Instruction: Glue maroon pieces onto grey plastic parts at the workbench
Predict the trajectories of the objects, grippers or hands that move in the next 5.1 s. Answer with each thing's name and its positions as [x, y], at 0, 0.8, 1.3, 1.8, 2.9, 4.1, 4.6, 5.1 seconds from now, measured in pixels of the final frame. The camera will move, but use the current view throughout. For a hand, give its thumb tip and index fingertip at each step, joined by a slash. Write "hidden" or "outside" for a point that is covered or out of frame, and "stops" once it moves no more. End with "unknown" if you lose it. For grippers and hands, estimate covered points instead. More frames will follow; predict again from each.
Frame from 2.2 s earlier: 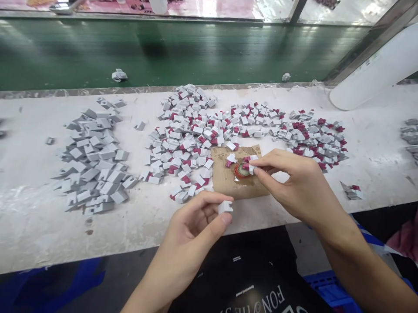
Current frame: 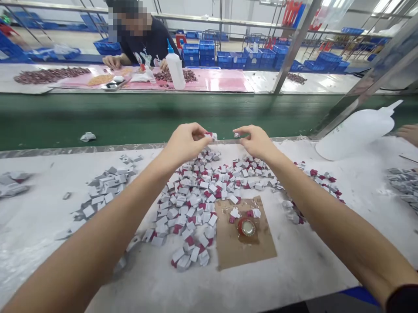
small grey plastic piece: [208, 136] [94, 138] stops
grey and maroon plastic part: [213, 136] [100, 137] stops
grey and maroon plastic part: [237, 135] [243, 174] [259, 213] [274, 247] [258, 236] [272, 253] [222, 136] [216, 140]
small grey plastic piece: hidden hidden hidden hidden [157, 264] [258, 246] [217, 133] [212, 138]
grey and maroon plastic part: hidden [294, 144] [294, 144] [294, 144] [294, 144] [294, 144] [238, 135] [248, 133]
left hand: [215, 139]/[211, 141] [239, 177]/[241, 175] [153, 269]/[155, 253] unknown
right hand: [234, 142]/[228, 135] [246, 170]/[239, 164] unknown

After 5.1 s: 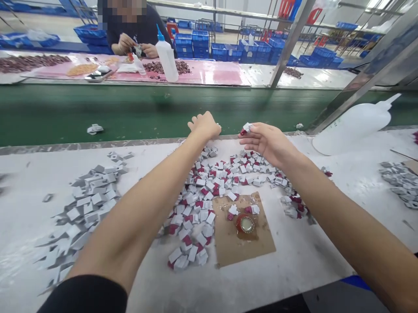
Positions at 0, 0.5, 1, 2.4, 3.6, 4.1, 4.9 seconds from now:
grey and maroon plastic part: [162, 138] [57, 151] stops
small grey plastic piece: [157, 136] [51, 152] stops
grey and maroon plastic part: [246, 129] [262, 228] [292, 252] [259, 243] [283, 270] [213, 179] [227, 128]
small grey plastic piece: hidden hidden outside [199, 298] [282, 291] [210, 184] [197, 170]
grey and maroon plastic part: [300, 126] [300, 126] [300, 126] [300, 126] [300, 126] [300, 126] [272, 158]
left hand: [220, 131]/[220, 122] [254, 219]/[258, 220] [115, 287]/[104, 278] [205, 281]/[199, 271] [273, 253]/[275, 244] [216, 182]/[214, 180] [231, 129]/[226, 126]
right hand: [246, 128]/[244, 132] [263, 224]/[259, 211] [300, 253]/[296, 243] [266, 228]/[256, 227] [277, 249]/[272, 241] [240, 158]/[228, 149] [271, 154]/[267, 153]

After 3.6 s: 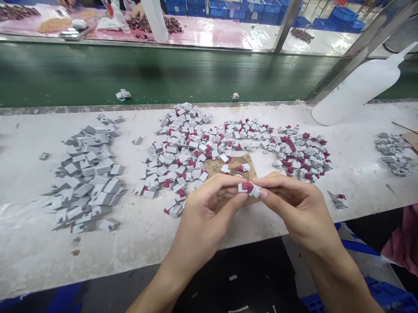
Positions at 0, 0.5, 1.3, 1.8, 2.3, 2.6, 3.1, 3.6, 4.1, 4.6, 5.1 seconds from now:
grey and maroon plastic part: [252, 189] [198, 133] [219, 92] [173, 94] stops
small grey plastic piece: [242, 188] [191, 127] [175, 109] [164, 96] stops
grey and maroon plastic part: [236, 96] [236, 96] [260, 99] [239, 185] [248, 188] [252, 189] [245, 181] [241, 178] [242, 175] [259, 172] [274, 178]
small grey plastic piece: hidden hidden hidden hidden [90, 208] [114, 198] [199, 226] [200, 235] [210, 236] [234, 186] [254, 178]
left hand: [251, 192]/[254, 186] [202, 136]/[201, 136] [224, 94]/[218, 92] [245, 180]/[249, 180] [109, 199]/[101, 191] [120, 198]/[120, 195] [197, 230]/[206, 225] [197, 243]/[207, 228] [209, 242]/[217, 234] [239, 189]/[236, 184] [255, 180]/[252, 175]
right hand: [255, 189]/[251, 183] [229, 119]/[218, 109] [259, 109]/[257, 111] [247, 184]/[245, 175] unknown

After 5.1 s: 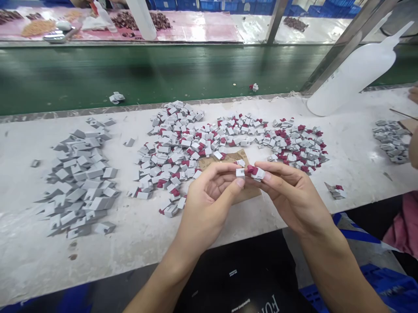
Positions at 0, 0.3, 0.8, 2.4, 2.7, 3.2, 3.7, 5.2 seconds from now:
grey and maroon plastic part: [256, 172] [250, 177] [214, 128] [151, 90] stops
small grey plastic piece: [240, 173] [238, 181] [209, 142] [93, 95] stops
grey and maroon plastic part: [254, 87] [254, 87] [254, 87] [258, 193] [224, 181] [224, 180] [227, 175] [182, 107]
small grey plastic piece: hidden hidden hidden [108, 235] [126, 232] [137, 245] [150, 226] [178, 109]
left hand: [247, 175]/[243, 170] [246, 181]/[247, 176] [215, 137]/[216, 137] [119, 234]/[121, 230] [134, 232]/[137, 224] [146, 245]/[138, 246] [160, 227]/[156, 218] [198, 120]/[195, 114]
right hand: [259, 172]/[255, 165] [250, 179]/[246, 172] [236, 127]/[230, 120] [270, 196]/[269, 188] [245, 180]/[234, 179] [243, 176]/[234, 179] [244, 172]/[235, 172] [221, 109]/[213, 91]

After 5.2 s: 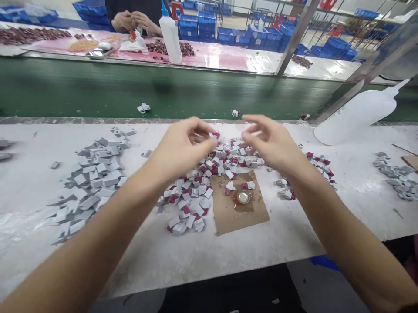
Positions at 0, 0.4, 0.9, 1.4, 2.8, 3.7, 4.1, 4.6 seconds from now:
grey and maroon plastic part: [215, 136] [206, 124] [194, 109] stops
small grey plastic piece: [211, 136] [202, 125] [190, 110] stops
grey and maroon plastic part: [235, 114] [239, 108] [253, 152] [276, 221] [248, 204] [278, 200] [273, 205] [251, 180]
small grey plastic piece: hidden hidden hidden hidden [229, 253] [267, 198] [265, 202] [243, 176]
left hand: [220, 142]/[218, 137] [225, 113]/[223, 111] [215, 135]/[217, 126] [135, 154]/[141, 152] [228, 253]/[235, 250] [268, 199]/[260, 191] [258, 204]/[263, 199] [245, 183]/[252, 180]
right hand: [240, 133]/[234, 117] [234, 99]/[236, 109] unknown

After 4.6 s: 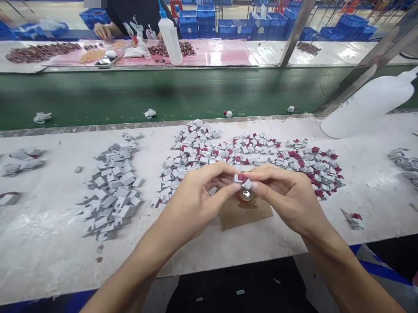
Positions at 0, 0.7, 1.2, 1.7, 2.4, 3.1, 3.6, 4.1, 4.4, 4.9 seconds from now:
grey and maroon plastic part: [246, 182] [199, 92] [222, 104] [194, 99] stops
small grey plastic piece: [238, 178] [196, 101] [193, 101] stops
grey and maroon plastic part: [291, 110] [291, 110] [265, 102] [274, 142] [283, 182] [282, 201] [278, 212] [279, 215] [258, 199] [255, 200]
small grey plastic piece: hidden hidden hidden hidden [170, 201] [168, 236] [167, 235] [167, 223] [202, 198] [215, 191]
left hand: [245, 182]/[252, 179] [204, 113]/[203, 112] [224, 108]/[219, 108] [140, 147]/[138, 141] [171, 201]/[160, 202] [172, 238]/[167, 231] [172, 236]/[171, 231] [170, 224]/[165, 218] [203, 203]/[198, 197] [216, 195]/[214, 189]
right hand: [249, 182]/[242, 178] [208, 110]/[212, 106] [262, 108]/[264, 109] [271, 134]/[276, 144] [283, 182]/[283, 179] [295, 205]/[290, 201] [282, 219]/[281, 216] [282, 217]/[277, 215] [260, 199]/[251, 197] [257, 193]/[244, 192]

